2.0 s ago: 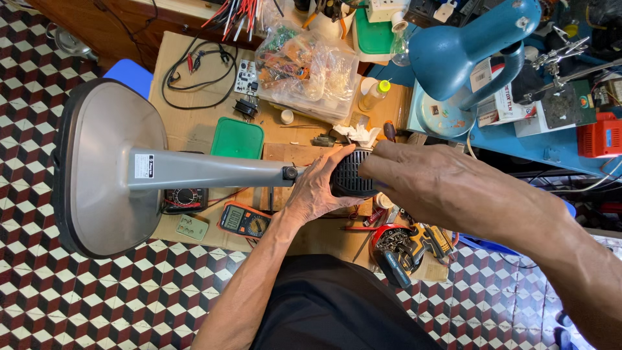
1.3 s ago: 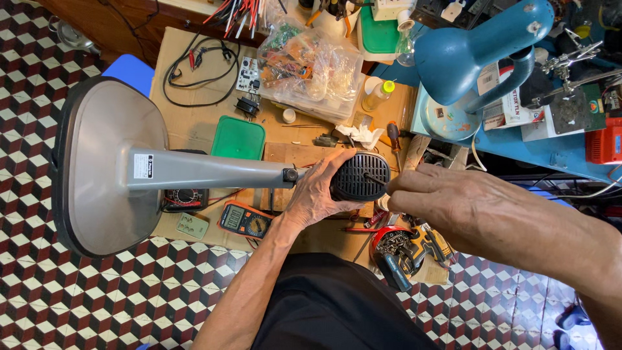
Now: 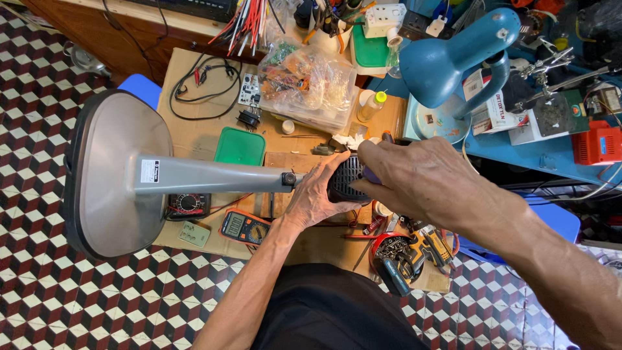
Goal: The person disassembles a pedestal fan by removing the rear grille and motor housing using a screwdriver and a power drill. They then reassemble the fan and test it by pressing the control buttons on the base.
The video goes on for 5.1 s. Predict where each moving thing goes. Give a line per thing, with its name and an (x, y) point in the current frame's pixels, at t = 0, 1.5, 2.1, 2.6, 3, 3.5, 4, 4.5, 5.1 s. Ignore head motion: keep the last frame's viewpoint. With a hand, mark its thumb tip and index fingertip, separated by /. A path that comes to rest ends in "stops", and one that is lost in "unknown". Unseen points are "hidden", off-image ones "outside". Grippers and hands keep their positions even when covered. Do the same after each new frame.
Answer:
grey pedestal fan: (212, 177) (203, 168) (201, 167) (203, 166) stops
purple-handled screwdriver: (370, 174) (357, 168) (353, 171) (361, 161) (352, 162) (351, 156) (347, 156) (345, 155) (360, 158)
left hand: (360, 209)/(347, 151) (353, 199)/(352, 155) (354, 181)/(354, 173) (354, 182)/(355, 174) (354, 181)/(355, 173) (353, 182)/(354, 175) (353, 183)/(356, 176) (354, 198)/(357, 166) (352, 196)/(354, 168)
right hand: (359, 188)/(378, 170) (349, 172)/(366, 169) (348, 184)/(358, 168) (359, 173)/(364, 156) (354, 182)/(350, 156) (339, 164)/(355, 146) (337, 165)/(351, 153) (347, 161)/(358, 157) (349, 162)/(377, 155)

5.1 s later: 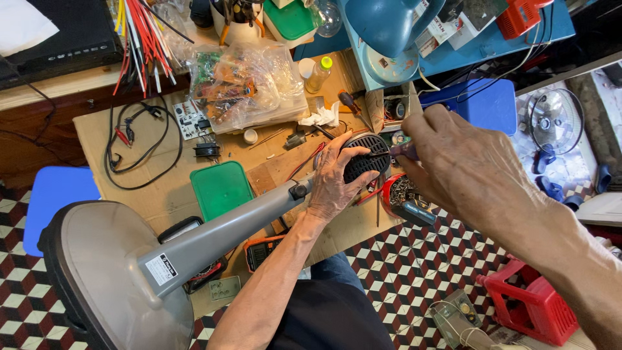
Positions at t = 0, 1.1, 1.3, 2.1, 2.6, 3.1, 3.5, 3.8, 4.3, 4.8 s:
grey pedestal fan: (224, 231) (214, 226) (209, 228) (205, 229) (206, 227) (203, 228) (206, 228) (207, 227) (212, 228) (217, 226)
purple-handled screwdriver: (400, 151) (394, 156) (387, 160) (378, 159) (385, 160) (393, 158) (378, 156) (382, 153) (386, 155) (391, 156)
left hand: (378, 177)/(367, 151) (374, 166)/(365, 158) (371, 167)/(365, 158) (373, 165)/(368, 159) (373, 166)/(368, 158) (371, 164)/(367, 158) (372, 166)/(367, 157) (373, 165)/(368, 158) (375, 172)/(370, 152) (378, 187)/(367, 137)
right hand: (394, 160)/(415, 139) (378, 160)/(397, 149) (407, 180)/(403, 165) (406, 169)/(404, 156) (404, 164)/(405, 160) (390, 169)/(399, 153) (398, 160)/(397, 159) (402, 159)/(394, 152) (404, 165)/(402, 161) (409, 172)/(400, 158)

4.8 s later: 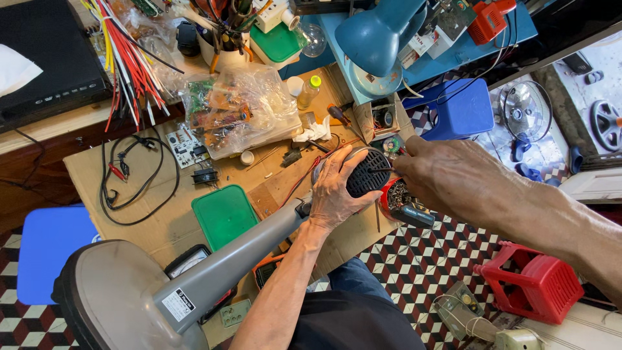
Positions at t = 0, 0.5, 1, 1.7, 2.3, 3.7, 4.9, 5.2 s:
grey pedestal fan: (236, 256) (237, 253) (241, 252) (245, 255) (287, 312) (287, 312) (247, 268) (242, 266)
purple-handled screwdriver: (391, 169) (389, 166) (389, 164) (427, 173) (343, 216) (405, 222) (407, 161) (396, 161)
left hand: (378, 197)/(363, 152) (378, 194)/(356, 146) (377, 193)/(354, 146) (375, 200)/(352, 148) (298, 172)/(309, 163) (364, 255)/(362, 237) (366, 199)/(337, 150) (366, 197)/(335, 149)
right hand: (410, 183)/(398, 170) (398, 179)/(395, 163) (415, 181)/(395, 168) (439, 187)/(436, 176) (363, 241)/(360, 220) (421, 212)/(413, 212) (395, 163)/(398, 148) (386, 165)/(391, 153)

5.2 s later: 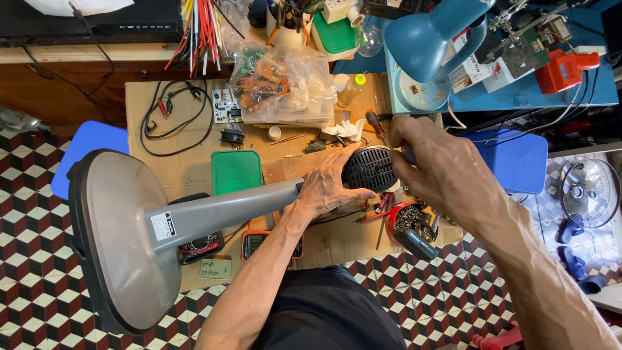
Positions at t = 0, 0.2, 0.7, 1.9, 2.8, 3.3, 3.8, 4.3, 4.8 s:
grey pedestal fan: (225, 207) (225, 208) (227, 206) (279, 205) (291, 231) (309, 226) (311, 222) (312, 224) (317, 225)
purple-handled screwdriver: (404, 156) (413, 164) (391, 168) (402, 162) (365, 170) (385, 154) (374, 157) (374, 157) (380, 156)
left hand: (373, 199)/(358, 142) (373, 199)/(360, 142) (374, 198)/(361, 140) (372, 178)/(374, 168) (393, 179)/(390, 174) (399, 177)/(397, 169) stops
right hand: (392, 157)/(401, 146) (403, 162)/(415, 154) (400, 183)/(399, 167) (389, 174)/(404, 144) (385, 202)/(410, 164) (391, 201)/(413, 163) (391, 199)/(413, 161) (393, 200)/(413, 163) (407, 198)/(420, 162)

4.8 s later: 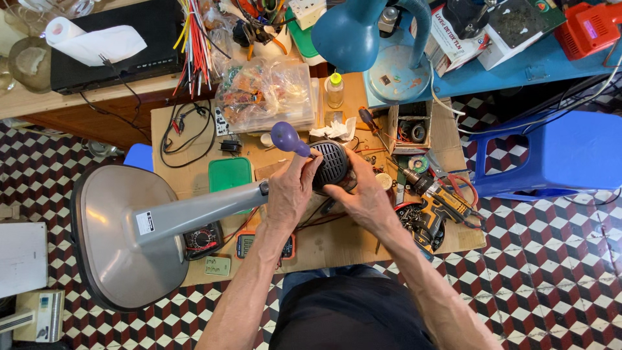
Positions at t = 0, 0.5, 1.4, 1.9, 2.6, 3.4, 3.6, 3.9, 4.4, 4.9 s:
grey pedestal fan: (206, 206) (174, 212) (197, 201) (199, 202) (194, 202) (198, 205) stops
purple-handled screwdriver: (291, 141) (275, 156) (299, 150) (310, 156) (321, 160) (321, 159) (314, 154) (310, 155) (318, 159) (318, 156)
left hand: (318, 160)/(315, 152) (312, 163)/(301, 165) (305, 189)/(297, 132) stops
right hand: (326, 183)/(345, 146) (280, 162)/(267, 141) (316, 162)/(316, 154) (317, 172)/(316, 158) (313, 164)/(336, 165) (313, 163)/(330, 164) (303, 152)/(328, 157) (313, 171)/(320, 152) (313, 166)/(327, 164) (332, 168)/(328, 145)

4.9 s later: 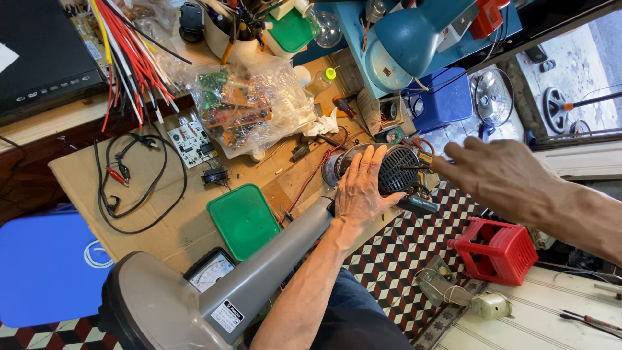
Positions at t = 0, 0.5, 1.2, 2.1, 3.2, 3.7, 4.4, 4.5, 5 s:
grey pedestal fan: (275, 260) (280, 264) (273, 278) (283, 271) (282, 269) (281, 267) (241, 276) stops
purple-handled screwdriver: (431, 167) (437, 169) (395, 158) (376, 157) (367, 158) (367, 158) (372, 153) (378, 152) (362, 135)
left hand: (401, 198)/(383, 146) (402, 198)/(385, 148) (397, 196)/(371, 154) (398, 198)/(382, 155) (397, 195)/(381, 153) (396, 198)/(384, 153) (368, 215)/(345, 210) (356, 210)/(331, 203) (357, 203)/(344, 190)
right hand: (466, 176)/(441, 156) (440, 170)/(455, 179) (394, 171)/(384, 155) (372, 165)/(365, 160) (366, 164)/(360, 170) (365, 166)/(361, 172) (362, 139)/(363, 157) (366, 140)/(362, 155) (377, 161)/(357, 144)

